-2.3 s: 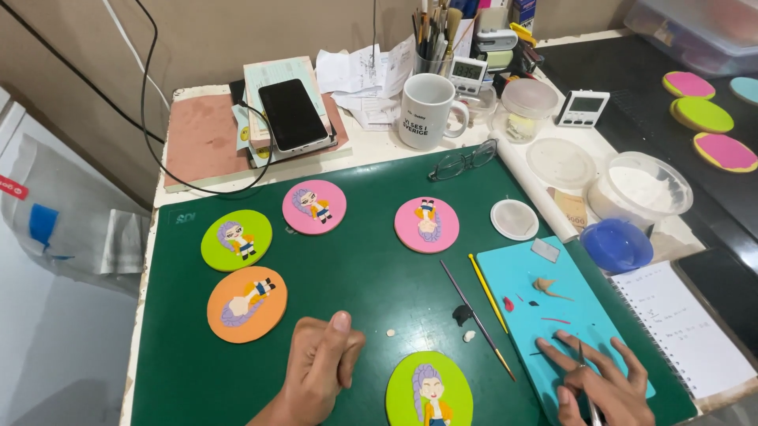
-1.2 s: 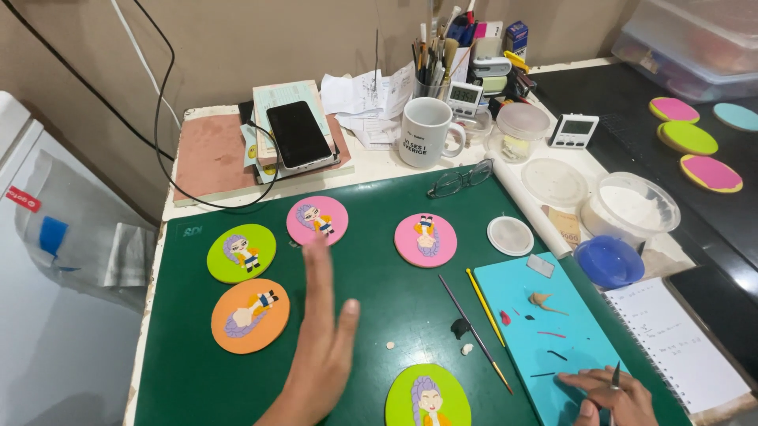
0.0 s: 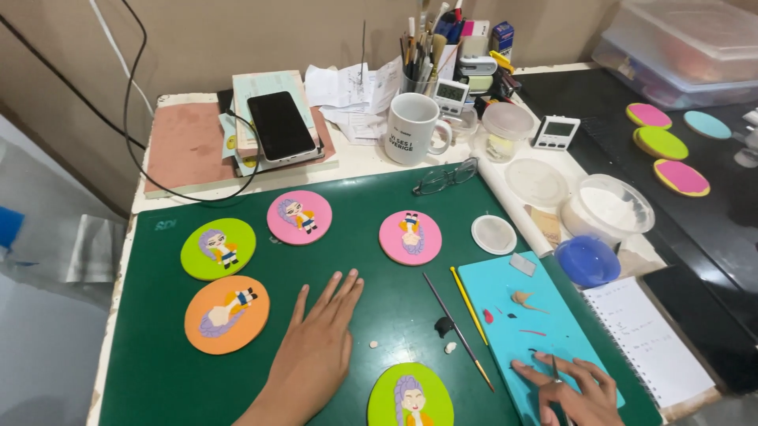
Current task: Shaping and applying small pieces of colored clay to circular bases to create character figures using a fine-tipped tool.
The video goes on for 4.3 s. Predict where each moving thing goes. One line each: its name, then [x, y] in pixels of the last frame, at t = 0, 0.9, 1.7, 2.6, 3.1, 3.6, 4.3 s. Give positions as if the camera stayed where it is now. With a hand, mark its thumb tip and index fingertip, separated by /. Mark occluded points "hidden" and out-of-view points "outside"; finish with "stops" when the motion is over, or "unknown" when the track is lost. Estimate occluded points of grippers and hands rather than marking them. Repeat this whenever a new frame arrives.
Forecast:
silver craft knife: [560, 393] [553, 394] [545, 379] [566, 409] [553, 406] [548, 402] [566, 405]
right hand: [538, 394]/[527, 402] [540, 392]/[513, 367] [530, 376]/[517, 385] [543, 390]/[537, 414] [529, 393]/[523, 407] [522, 396]/[524, 406] [547, 387]/[528, 382]

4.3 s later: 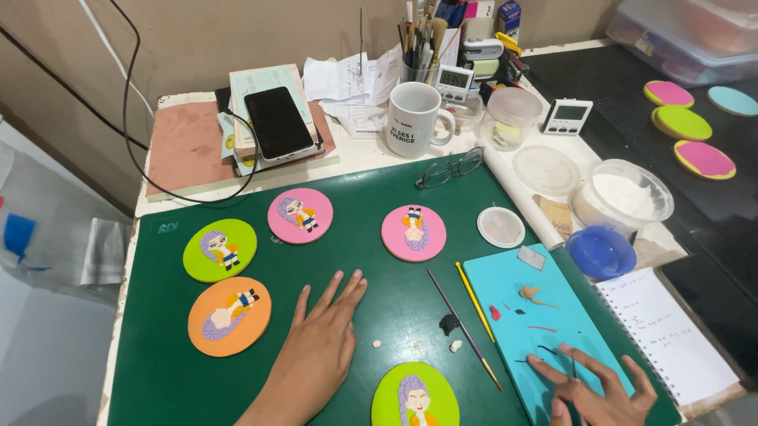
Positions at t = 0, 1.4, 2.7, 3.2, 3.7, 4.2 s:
silver craft knife: [578, 400] [571, 406] [574, 409] [610, 411] [584, 399] [476, 401]
thin black clay strip: [526, 361] [528, 352] hidden [531, 373] [528, 373] [426, 408]
left hand: [347, 328]/[367, 284] [348, 328]/[367, 284] [349, 329]/[366, 284] [350, 328]/[366, 283] [372, 358]/[396, 316] [397, 424]/[403, 394]
right hand: [558, 383]/[539, 377] [544, 379]/[542, 371] [537, 397]/[552, 423] [570, 385]/[558, 384] [556, 368]/[576, 384] [433, 393]/[473, 411]

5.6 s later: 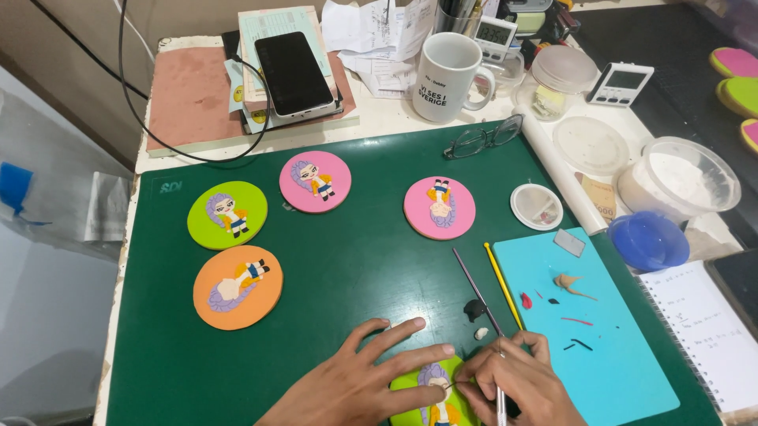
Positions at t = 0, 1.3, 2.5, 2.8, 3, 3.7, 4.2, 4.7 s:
silver craft knife: [500, 398] [510, 401] [540, 408] [529, 407] [530, 408] [548, 415] [563, 403] [544, 401]
thin black clay strip: [450, 385] [451, 384] [451, 385] [452, 394] [452, 394] [456, 401] [454, 396] [452, 392]
left hand: outside/[438, 396] [409, 409]/[436, 383] [408, 425]/[442, 392] [411, 408]/[440, 392] [401, 396]/[441, 390] outside/[444, 394] stops
right hand: [460, 377]/[494, 401] [489, 395]/[483, 377] [483, 383]/[484, 393] [486, 377]/[486, 392] [486, 383]/[488, 393] [486, 385]/[487, 401] [505, 378]/[503, 391] [489, 382]/[488, 394]

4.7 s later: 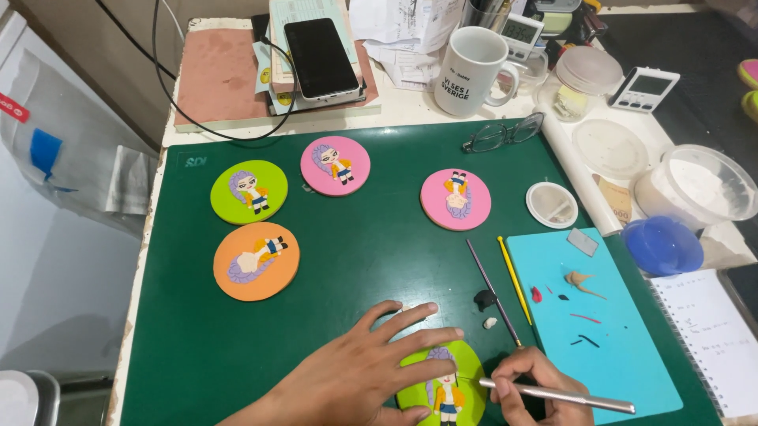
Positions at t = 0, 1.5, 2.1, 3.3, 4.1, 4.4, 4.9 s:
silver craft knife: [548, 393] [559, 399] [563, 402] [522, 402] stops
left hand: [430, 413]/[449, 373] [427, 402]/[448, 381] [428, 403]/[452, 385] [434, 397]/[422, 392] [433, 398]/[433, 386] [432, 399]/[436, 385] [423, 395]/[441, 381]

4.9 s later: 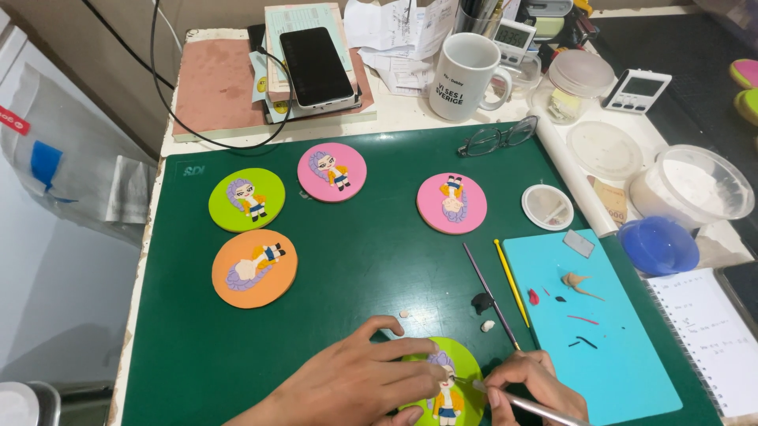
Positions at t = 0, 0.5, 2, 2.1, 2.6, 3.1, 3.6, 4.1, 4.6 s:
silver craft knife: [525, 404] [527, 402] [522, 404] [522, 404] [525, 404] [528, 402] [532, 402] [474, 414] [473, 413]
left hand: [422, 400]/[438, 385] [415, 397]/[428, 388] [418, 398]/[437, 380] [420, 399]/[431, 381] [416, 386]/[440, 381] [424, 388]/[427, 384] [427, 390]/[441, 381] [415, 397]/[417, 386] [418, 399]/[417, 388]
right hand: [491, 372]/[485, 389] [491, 372]/[484, 389] [483, 376]/[477, 388] [483, 377]/[476, 390] [489, 372]/[478, 386] [488, 375]/[481, 385] [490, 374]/[481, 383] [461, 395]/[453, 412] [458, 393]/[450, 410]

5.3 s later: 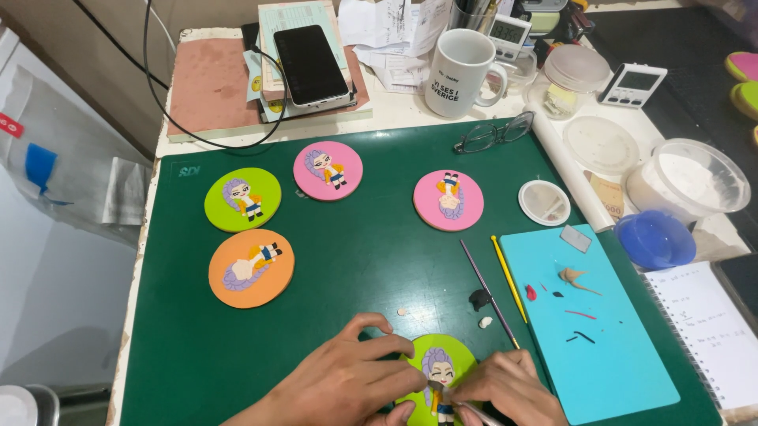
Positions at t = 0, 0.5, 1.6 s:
silver craft knife: [471, 409] [472, 408] [448, 378]
left hand: [416, 396]/[413, 385] [417, 397]/[413, 384] [395, 383]/[403, 375]
right hand: [457, 388]/[448, 408] [456, 390]/[448, 405] [421, 377]/[428, 373]

